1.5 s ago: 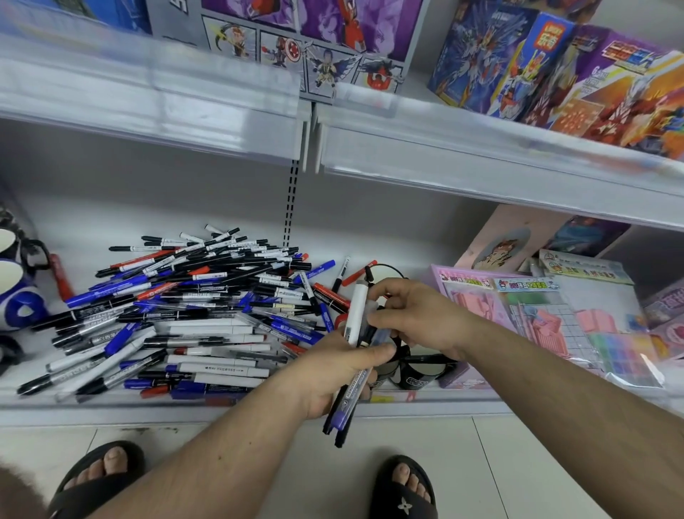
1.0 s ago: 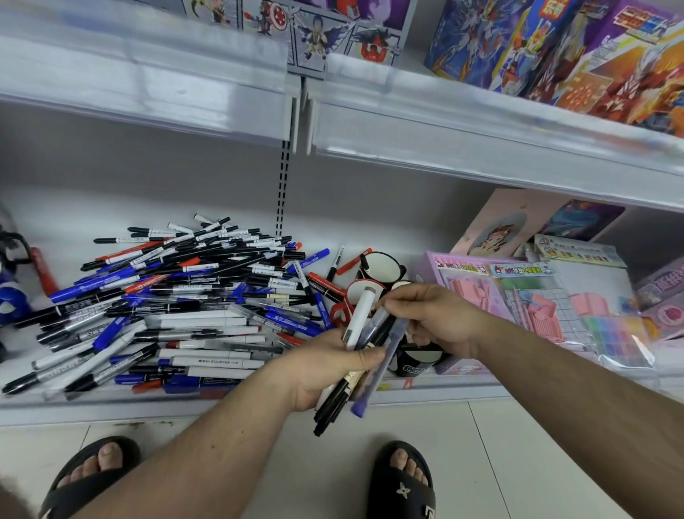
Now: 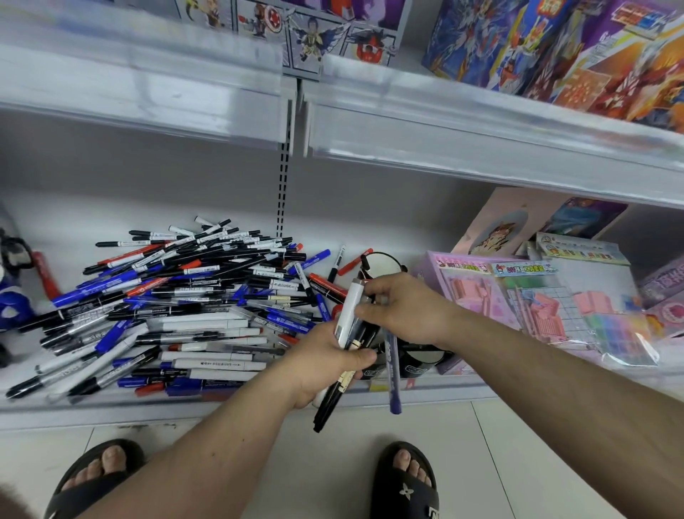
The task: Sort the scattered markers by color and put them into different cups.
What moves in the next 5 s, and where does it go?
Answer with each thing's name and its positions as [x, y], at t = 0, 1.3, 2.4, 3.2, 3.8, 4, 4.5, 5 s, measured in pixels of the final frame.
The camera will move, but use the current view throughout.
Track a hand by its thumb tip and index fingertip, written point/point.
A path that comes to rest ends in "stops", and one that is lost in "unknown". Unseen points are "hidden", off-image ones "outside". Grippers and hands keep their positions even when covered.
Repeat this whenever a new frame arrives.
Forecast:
thick white marker: [347, 319] [339, 312] [326, 300] [330, 303] [342, 308] [323, 332] [311, 311] [311, 314]
clear pen with blue cap: [392, 369] [408, 307] [415, 309] stops
clear gray pen: [363, 326] [402, 300] [413, 305] stops
black marker with cream label: [344, 380] [358, 351] [326, 328] [413, 260] [361, 344] [375, 326] [392, 281] [388, 309]
black marker with cream label: hidden [353, 349] [324, 343] [327, 344] [343, 332] [363, 309] [386, 279] [385, 307]
black marker with cream label: [340, 387] [359, 365] [330, 357] [329, 364] [327, 373] [324, 371] [316, 358] [316, 361]
left hand: [375, 356]/[368, 347] [378, 320]/[380, 313] [357, 325]/[363, 318] [358, 326]/[364, 328] [359, 345]/[360, 335] [367, 340]/[356, 343] [349, 304]/[339, 319] [348, 315]/[335, 323]
right hand: [352, 306]/[347, 306] [430, 268]/[426, 282] [443, 283]/[444, 301] [426, 227]/[423, 239] [349, 300]/[351, 301] [377, 284]/[379, 287] [421, 257]/[416, 253] [410, 304]/[409, 305]

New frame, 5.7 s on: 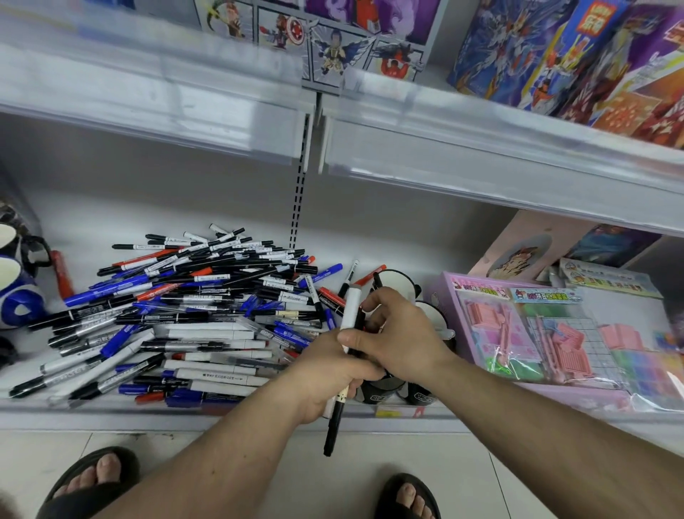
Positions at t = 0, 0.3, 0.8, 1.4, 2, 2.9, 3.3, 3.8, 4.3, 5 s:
thick white marker: [347, 326] [325, 347] [313, 346] [321, 352] [340, 355] [314, 333] [314, 330] [162, 259] outside outside
black marker with cream label: [342, 392] [362, 337] [409, 293] [390, 325] [390, 325] [390, 325] hidden hidden hidden hidden
white pen with dark cap: hidden [337, 344] [323, 348] [342, 351] [364, 352] [387, 288] [394, 290] [402, 291] stops
left hand: [377, 373]/[373, 359] [362, 333]/[367, 345] [339, 335]/[347, 329] [355, 355]/[356, 344] [375, 357]/[373, 344] [315, 333]/[329, 327] [318, 332]/[331, 320] [154, 302]/[191, 251] outside outside
right hand: [339, 334]/[361, 312] [384, 307]/[391, 296] [447, 292]/[452, 286] [408, 285]/[403, 286] [373, 323]/[379, 338] [400, 277]/[389, 277] [307, 279]/[311, 284] [159, 283]/[172, 193] [12, 244]/[48, 207] [89, 315]/[86, 312]

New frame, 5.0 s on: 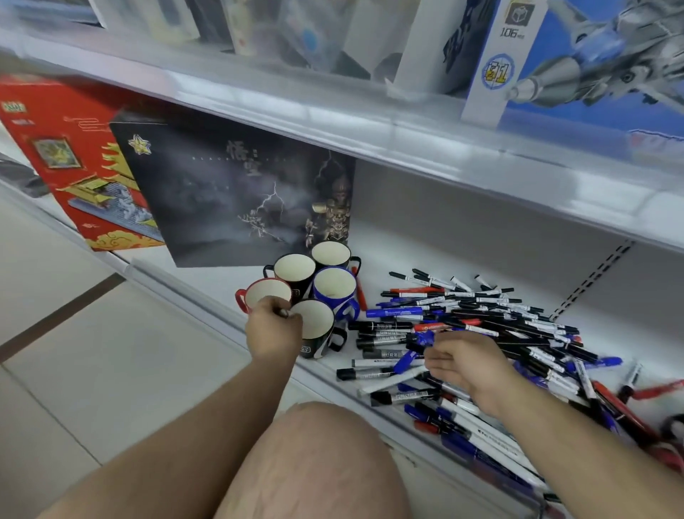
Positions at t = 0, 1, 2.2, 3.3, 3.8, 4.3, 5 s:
thick white marker: [289, 315] hidden [325, 321] [325, 321] [325, 321] hidden hidden
thick black marker: hidden hidden hidden [494, 340] [535, 321] [571, 292] [660, 331]
clear pen with blue cap: hidden hidden hidden hidden [520, 373] [565, 383] [610, 435]
clear gray pen: hidden hidden hidden hidden [515, 324] [531, 298] [603, 326]
thick white marker: hidden hidden hidden [490, 358] [525, 344] [556, 352] [578, 390]
left hand: [291, 317]/[290, 306] [456, 345]/[471, 329] [450, 368]/[450, 349] [450, 377]/[448, 361] [470, 373]/[459, 363] [597, 321]/[581, 338] [659, 355]/[631, 370]
right hand: [436, 348]/[432, 344] [543, 397]/[541, 390] [475, 414]/[490, 347] [498, 383]/[493, 345] [500, 357]/[520, 345] [534, 350]/[535, 329] [592, 375]/[570, 350]

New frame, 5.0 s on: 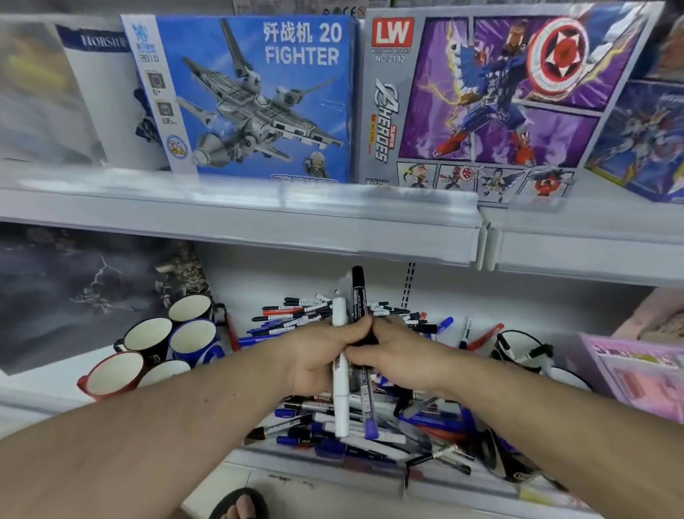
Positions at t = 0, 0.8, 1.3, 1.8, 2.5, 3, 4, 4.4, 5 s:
thick black marker: [360, 305] [548, 387] [526, 424] [542, 432] [542, 432] [542, 432] [542, 432] [542, 432] hidden
clear pen with blue cap: [366, 394] [443, 399] [453, 416] [431, 411] [455, 376] [465, 393] [576, 396] [556, 385] hidden
clear gray pen: [348, 310] [439, 363] [450, 370] [427, 361] [426, 374] [450, 388] [572, 391] [554, 380] hidden
thick white marker: [341, 367] [409, 376] [415, 388] [396, 389] [391, 399] [408, 406] [436, 394] [420, 394] [420, 390]
thick white marker: hidden [444, 325] [457, 332] [439, 335] [439, 351] [450, 373] [478, 343] [463, 343] [458, 349]
left hand: [375, 322]/[382, 337] [453, 363]/[458, 370] [459, 373]/[467, 385] [441, 374]/[450, 378] [442, 387]/[443, 383] [468, 409]/[464, 393] [488, 372]/[479, 374] [470, 365]/[465, 368] [463, 364]/[468, 369]
right hand: [345, 352]/[343, 336] [589, 394]/[581, 380] [544, 423]/[523, 412] [510, 380]/[505, 378] [469, 330]/[471, 333] [467, 355]/[467, 351] [603, 372]/[589, 372] [587, 409]/[572, 392] [476, 316]/[473, 321]

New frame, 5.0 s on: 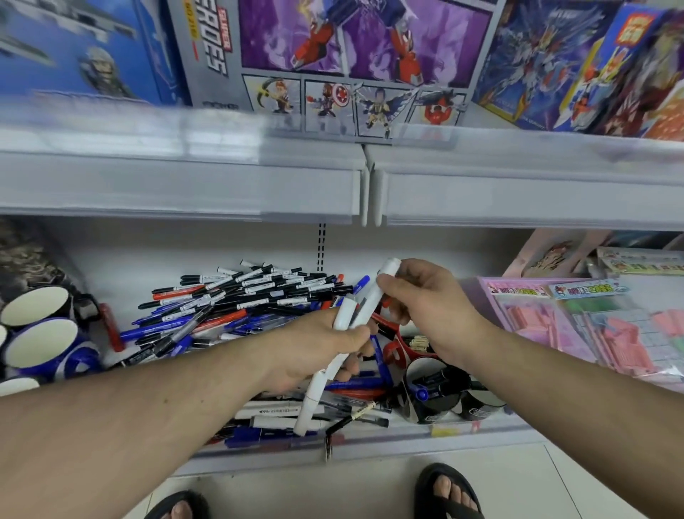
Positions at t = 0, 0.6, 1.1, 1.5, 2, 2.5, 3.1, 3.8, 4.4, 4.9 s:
thick white marker: [325, 366] [280, 323] [296, 322] [302, 326] [246, 318] [325, 320] [227, 365] outside [0, 402] hidden
thick white marker: [363, 316] [350, 301] [336, 322] [343, 322] [340, 295] [336, 338] [247, 361] outside [14, 405] hidden
left hand: [369, 331]/[375, 334] [321, 298]/[321, 286] [350, 310]/[350, 296] [347, 327]/[348, 295] [293, 282]/[277, 270] [352, 334]/[352, 324] [294, 332]/[301, 314] outside outside/[6, 389] [27, 426]/[32, 349]
right hand: [380, 278]/[377, 283] [402, 326]/[400, 314] [329, 392]/[339, 370] [333, 391]/[336, 374] [372, 316]/[372, 310] [342, 308]/[342, 299] [252, 297]/[242, 293] [23, 318]/[52, 289] [164, 373]/[162, 376] [210, 373]/[205, 374]

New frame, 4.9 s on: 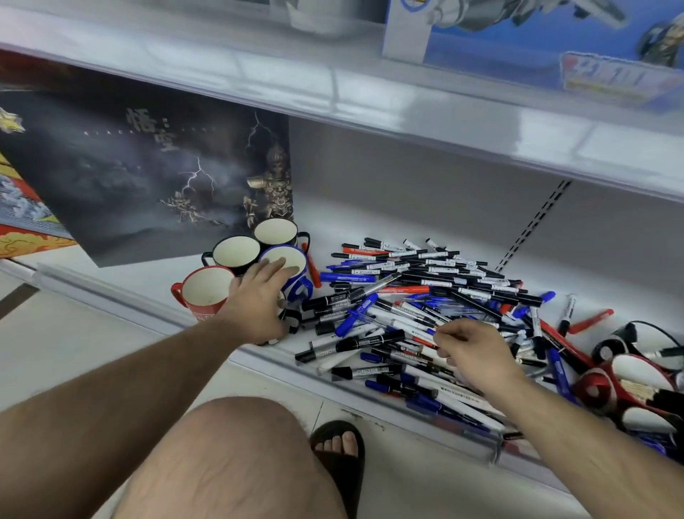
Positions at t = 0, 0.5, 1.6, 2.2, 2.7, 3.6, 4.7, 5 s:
bunch of blue, white and black markers: hidden hidden [438, 383] [439, 383] [448, 366] [476, 299] [512, 341] [489, 326]
left hand: [286, 324]/[295, 267] [418, 324]/[443, 295] [402, 348]/[406, 331] [397, 355]/[405, 342] [400, 353]/[405, 345] [482, 264]/[468, 287] [540, 275]/[558, 307] [522, 244]/[524, 283]
right hand: [433, 337]/[432, 337] [462, 399]/[457, 359] [443, 414]/[428, 365] [454, 409]/[435, 366] [451, 376]/[440, 356] [456, 329]/[458, 319] [486, 338]/[470, 317] [473, 298]/[478, 316]

